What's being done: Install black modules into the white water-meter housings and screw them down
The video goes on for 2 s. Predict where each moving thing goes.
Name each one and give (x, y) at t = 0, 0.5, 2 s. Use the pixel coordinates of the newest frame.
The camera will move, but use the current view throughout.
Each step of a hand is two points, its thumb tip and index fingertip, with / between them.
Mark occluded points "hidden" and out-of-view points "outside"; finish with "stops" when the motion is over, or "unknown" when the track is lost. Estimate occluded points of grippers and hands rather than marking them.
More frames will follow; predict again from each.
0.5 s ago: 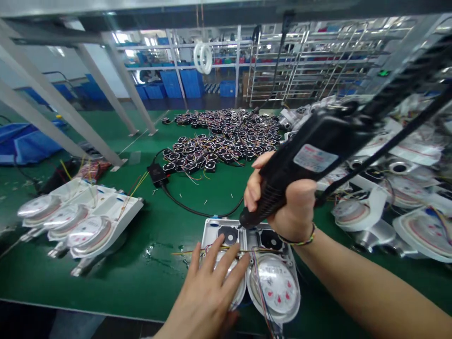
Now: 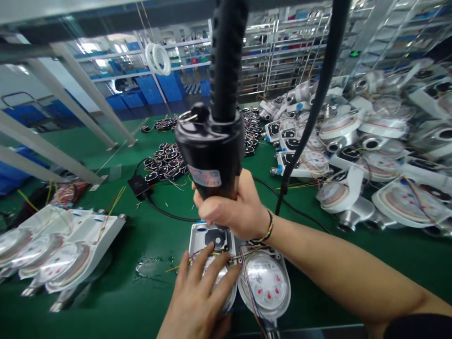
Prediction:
black electric screwdriver: (213, 160) (234, 172) (196, 213)
left hand: (227, 308)/(240, 268) (221, 306)/(234, 278) (214, 297)/(226, 280)
right hand: (184, 215)/(201, 196) (224, 201)/(197, 183) unknown

